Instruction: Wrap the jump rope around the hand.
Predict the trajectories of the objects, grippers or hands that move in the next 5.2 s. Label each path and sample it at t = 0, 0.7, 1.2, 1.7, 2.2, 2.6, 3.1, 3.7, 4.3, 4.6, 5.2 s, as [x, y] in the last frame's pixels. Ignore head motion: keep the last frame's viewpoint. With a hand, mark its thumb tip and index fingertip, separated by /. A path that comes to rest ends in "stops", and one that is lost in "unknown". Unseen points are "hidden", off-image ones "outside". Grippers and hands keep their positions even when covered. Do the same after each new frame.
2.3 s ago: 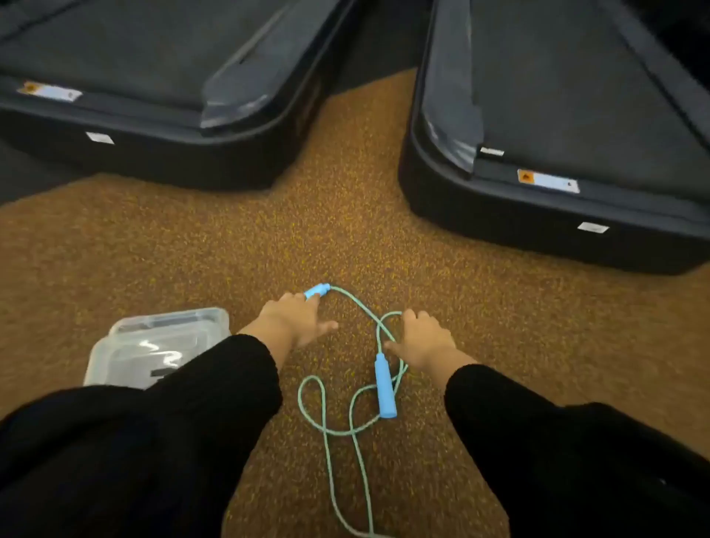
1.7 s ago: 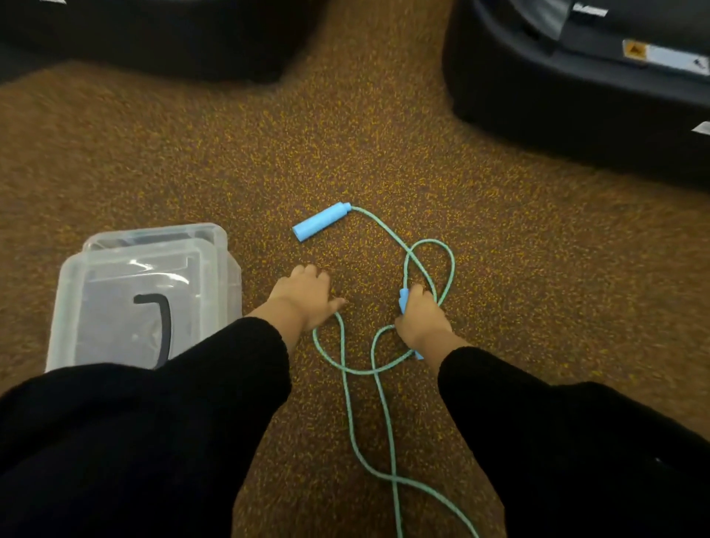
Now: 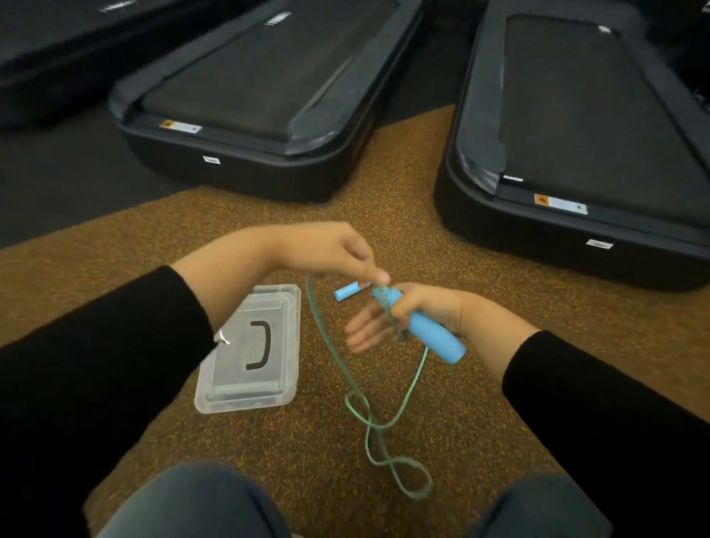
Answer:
green jump rope with blue handles: [394, 316] [406, 240] [410, 302] [419, 296] [429, 259] [433, 251] [428, 311] [437, 289] [435, 246] [425, 282] [425, 286]
left hand: [390, 288]/[360, 294] [400, 276]/[393, 301] [405, 263]/[382, 279] [422, 218]/[408, 241] [389, 269]/[410, 257] [416, 294]/[414, 317] [418, 272]/[400, 287] [398, 206]/[397, 229] [432, 305]/[424, 325] [411, 298]/[393, 316] [421, 329]/[403, 340]
right hand: [396, 330]/[351, 330] [405, 244]/[355, 208] [412, 308]/[359, 297] [402, 283]/[347, 276] [425, 269]/[389, 250] [422, 245]/[382, 220] [422, 324]/[372, 306] [429, 296]/[392, 280] [438, 235]/[377, 209] [426, 279]/[366, 258] [423, 283]/[378, 260]

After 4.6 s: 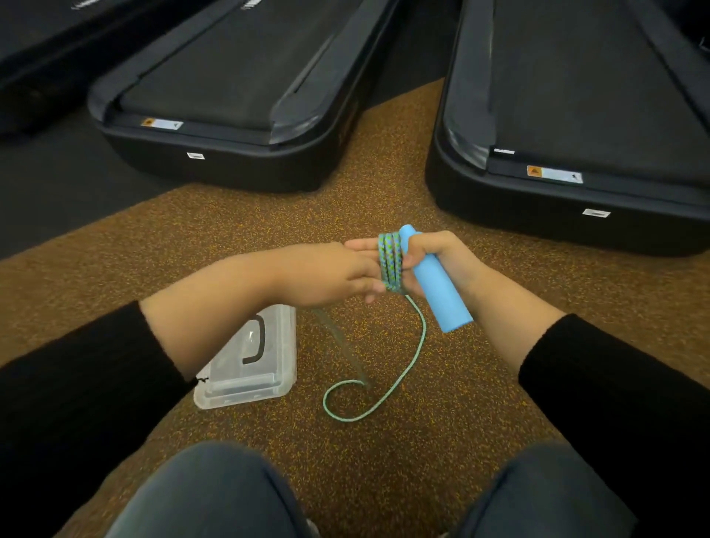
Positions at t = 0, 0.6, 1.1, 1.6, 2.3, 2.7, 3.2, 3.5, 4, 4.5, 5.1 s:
green jump rope with blue handles: [393, 266] [394, 271] [383, 310] [385, 278] [386, 271] [383, 311] [390, 285] [384, 273] [395, 256] [384, 305] [387, 308]
left hand: [387, 283]/[371, 303] [397, 314]/[382, 326] [390, 271]/[370, 288] [364, 243]/[375, 259] [387, 297]/[372, 309] [388, 275]/[369, 277] [372, 234]/[369, 256] [351, 260]/[364, 272] [383, 296]/[380, 316] [376, 272]/[366, 288] [371, 258]/[371, 282]
right hand: [397, 263]/[342, 246] [396, 267]/[356, 247] [379, 324]/[353, 290] [401, 283]/[330, 245] [397, 288]/[344, 244] [400, 321]/[371, 306] [399, 292]/[393, 316] unknown

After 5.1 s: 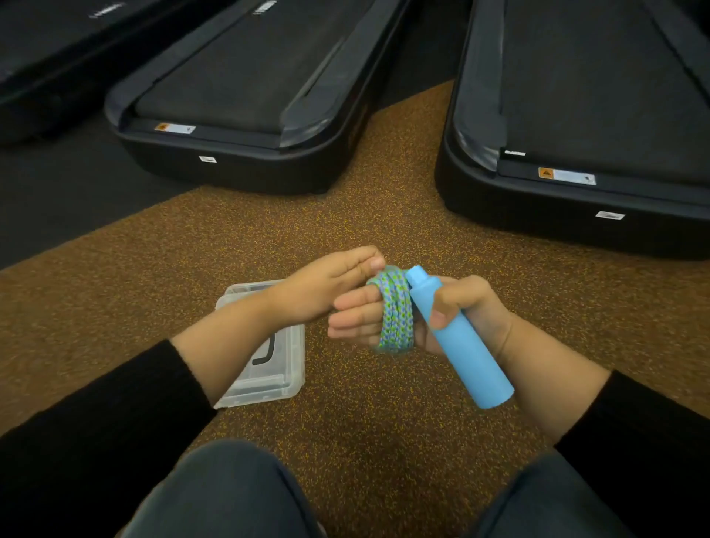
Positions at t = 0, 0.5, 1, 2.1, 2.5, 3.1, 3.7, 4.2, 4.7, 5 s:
green jump rope with blue handles: [397, 312] [412, 257] [398, 309] [409, 297] [411, 288] [409, 295] [406, 313] [395, 318] [398, 299] [400, 278]
left hand: [381, 262]/[381, 286] [400, 296]/[388, 315] [395, 274]/[383, 284] [388, 322]/[398, 337] [398, 317]/[396, 338] [393, 317]/[387, 341] [407, 293]/[379, 324] [414, 260]/[383, 286] [382, 255]/[377, 283] [381, 297]/[392, 302]
right hand: [424, 328]/[363, 298] [428, 256]/[364, 223] [414, 322]/[400, 311] [413, 298]/[353, 269] [432, 290]/[363, 259] [420, 310]/[370, 282] [403, 324]/[373, 307] [400, 332]/[352, 316] [420, 322]/[369, 286] [395, 279]/[358, 270]

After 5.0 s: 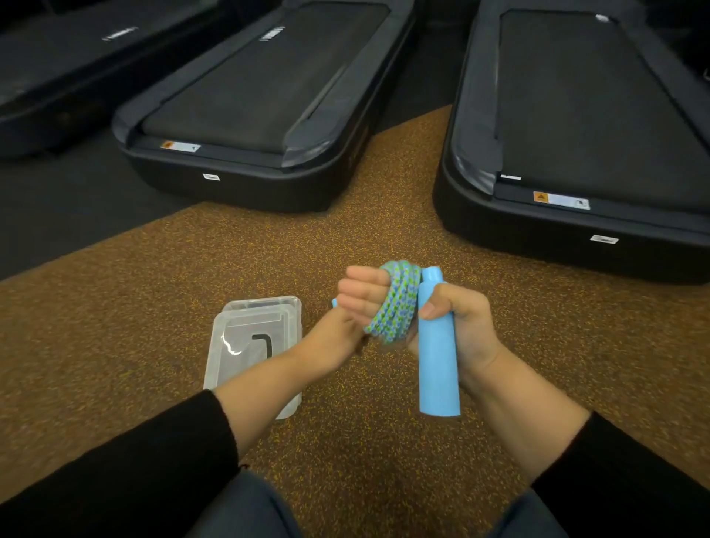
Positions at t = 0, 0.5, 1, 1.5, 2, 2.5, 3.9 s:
green jump rope with blue handles: [399, 302] [393, 286] [385, 299] [367, 329] [371, 318] [381, 302] [388, 268]
left hand: [380, 319]/[392, 325] [382, 323]/[382, 344] [389, 338]/[373, 351] [371, 287]/[352, 310] [379, 244]/[360, 276] [381, 244]/[374, 275] [354, 331]/[367, 355]
right hand: [395, 305]/[358, 293] [401, 296]/[348, 254] [393, 310]/[347, 273] [379, 346]/[336, 328] [395, 335]/[348, 334] [405, 326]/[352, 285] [412, 260]/[345, 234]

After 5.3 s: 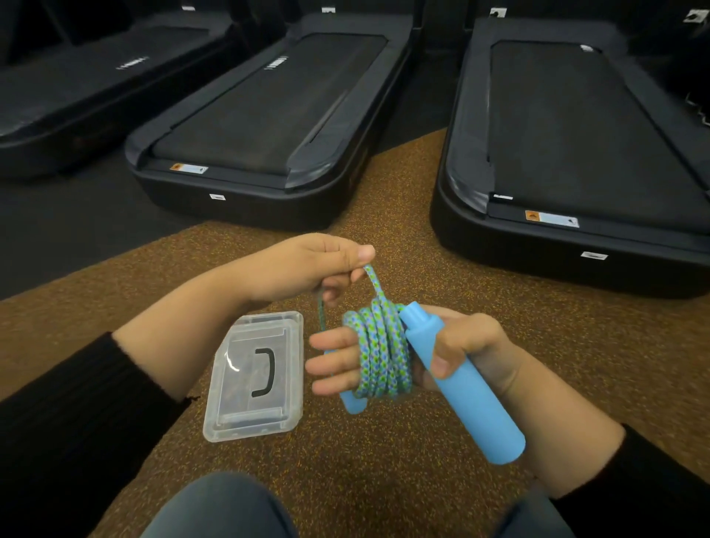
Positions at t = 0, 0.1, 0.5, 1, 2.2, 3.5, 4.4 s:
green jump rope with blue handles: [383, 348] [380, 339] [405, 264] [409, 270] [404, 355] [379, 351] [380, 353]
left hand: [380, 251]/[358, 281] [382, 254]/[364, 286] [389, 313]/[387, 336] [403, 330]/[389, 354] [380, 338]/[394, 306] [368, 337]/[372, 323] [384, 335]/[373, 336]
right hand: [444, 378]/[360, 344] [444, 382]/[359, 333] [454, 264]/[394, 237] [435, 266]/[402, 254] [440, 384]/[383, 352] [349, 342]/[324, 344] [356, 331]/[347, 335]

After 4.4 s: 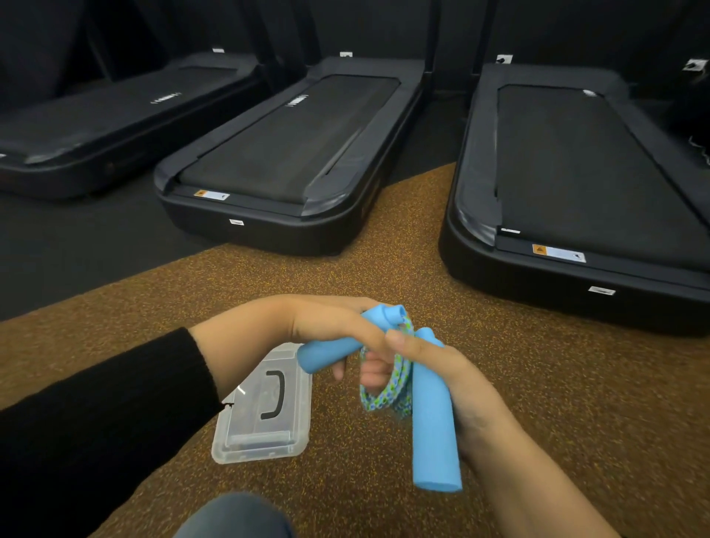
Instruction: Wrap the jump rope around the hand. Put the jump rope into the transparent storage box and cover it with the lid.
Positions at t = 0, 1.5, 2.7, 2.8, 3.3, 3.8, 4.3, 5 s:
green jump rope with blue handles: [395, 377] [378, 341] [276, 331] [271, 331] [270, 346] [259, 355] [259, 368] [285, 407]
transparent box lid with black handle: [263, 402] [263, 402] [263, 402] [263, 402] [264, 407] [281, 400] [341, 356] [349, 354]
left hand: [399, 360]/[387, 362] [413, 346]/[415, 336] [293, 313]/[291, 311] [286, 314]/[285, 312] [283, 331]/[284, 328] [272, 339]/[269, 337] [272, 354]/[268, 354] [297, 398]/[288, 402]
right hand: [375, 355]/[365, 359] [375, 342]/[387, 327] [341, 331]/[344, 332] [330, 353]/[331, 358] [282, 426]/[303, 425] [318, 417]/[324, 418] [379, 387]/[375, 385] [391, 383]/[386, 378]

